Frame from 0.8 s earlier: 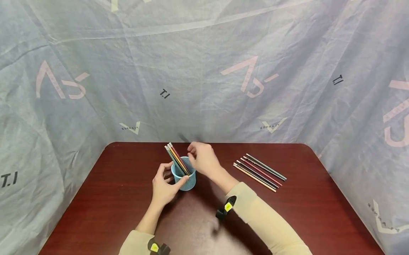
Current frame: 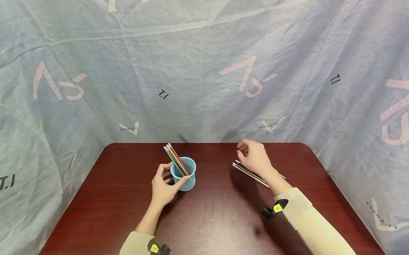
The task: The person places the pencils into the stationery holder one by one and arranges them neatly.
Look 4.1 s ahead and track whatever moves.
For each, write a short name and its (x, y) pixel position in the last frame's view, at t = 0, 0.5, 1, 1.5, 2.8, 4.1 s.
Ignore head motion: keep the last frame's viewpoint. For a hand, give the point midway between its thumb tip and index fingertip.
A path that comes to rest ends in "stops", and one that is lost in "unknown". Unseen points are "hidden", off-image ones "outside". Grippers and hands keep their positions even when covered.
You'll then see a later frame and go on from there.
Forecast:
yellow pencil: (253, 177) (253, 177) (253, 177) (251, 176) (237, 154) (205, 135)
right hand: (240, 150) (252, 164) (255, 171) (255, 176) (237, 154) (206, 138)

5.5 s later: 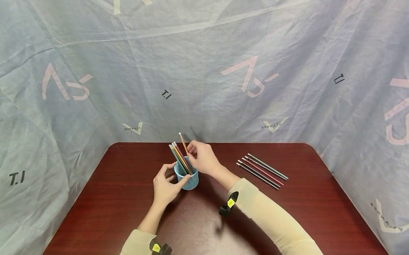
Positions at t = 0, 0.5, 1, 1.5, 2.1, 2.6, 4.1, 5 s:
black patterned pencil: (258, 176) (258, 176) (258, 176) (258, 176) (258, 176) (258, 176) (247, 159) (227, 135)
right hand: (189, 153) (188, 156) (188, 156) (185, 154) (237, 146) (253, 165) (248, 158) (232, 136)

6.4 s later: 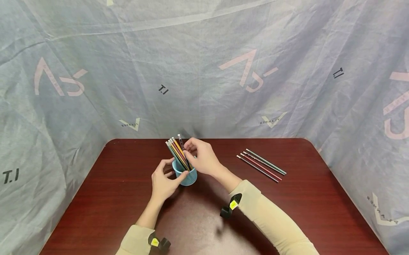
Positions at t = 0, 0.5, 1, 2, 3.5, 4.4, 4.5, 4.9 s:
dark navy pencil: (258, 169) (258, 169) (258, 169) (258, 169) (258, 169) (250, 167) stops
right hand: (186, 150) (185, 155) (182, 155) (181, 157) (249, 156) (250, 165) stops

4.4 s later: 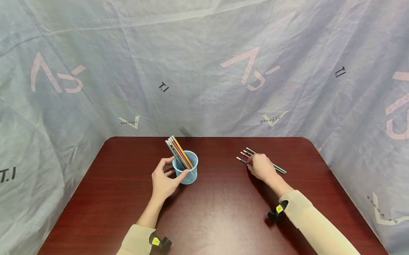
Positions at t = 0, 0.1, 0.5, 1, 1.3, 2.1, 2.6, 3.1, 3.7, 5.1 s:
dark navy pencil: (253, 167) (252, 167) (252, 166) (243, 157) (231, 148) (203, 134) (189, 146) (183, 152) stops
right hand: (251, 164) (250, 165) (249, 164) (238, 150) (229, 140) (207, 129) (189, 140) (183, 149) (181, 149) (238, 142)

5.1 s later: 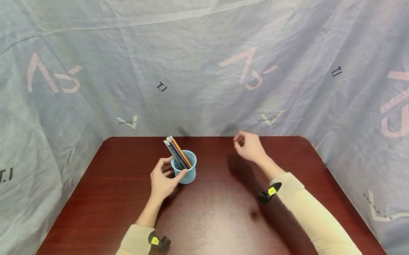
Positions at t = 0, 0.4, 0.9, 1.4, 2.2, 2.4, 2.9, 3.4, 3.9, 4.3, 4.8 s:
red pencil: (257, 162) (257, 162) (257, 162) (251, 160) (243, 151) (236, 145) (214, 133) (200, 128) (186, 138) (184, 145) (182, 148)
right hand: (236, 142) (250, 149) (259, 161) (258, 162) (249, 153) (241, 145) (219, 132) (205, 128) (190, 137) (188, 144) (186, 148)

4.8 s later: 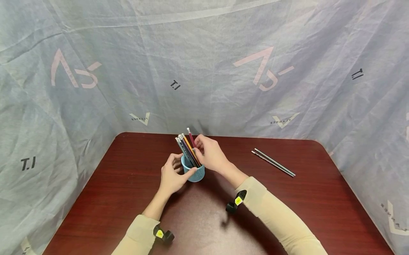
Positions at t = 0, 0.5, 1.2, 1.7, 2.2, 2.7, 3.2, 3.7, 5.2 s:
dark green patterned pencil: (272, 164) (272, 164) (272, 164) (272, 164) (272, 164) (272, 164) (271, 163) (274, 168) (272, 155)
right hand: (197, 147) (195, 151) (195, 153) (216, 143) (260, 142) (272, 157) (270, 161) (269, 164) (258, 148)

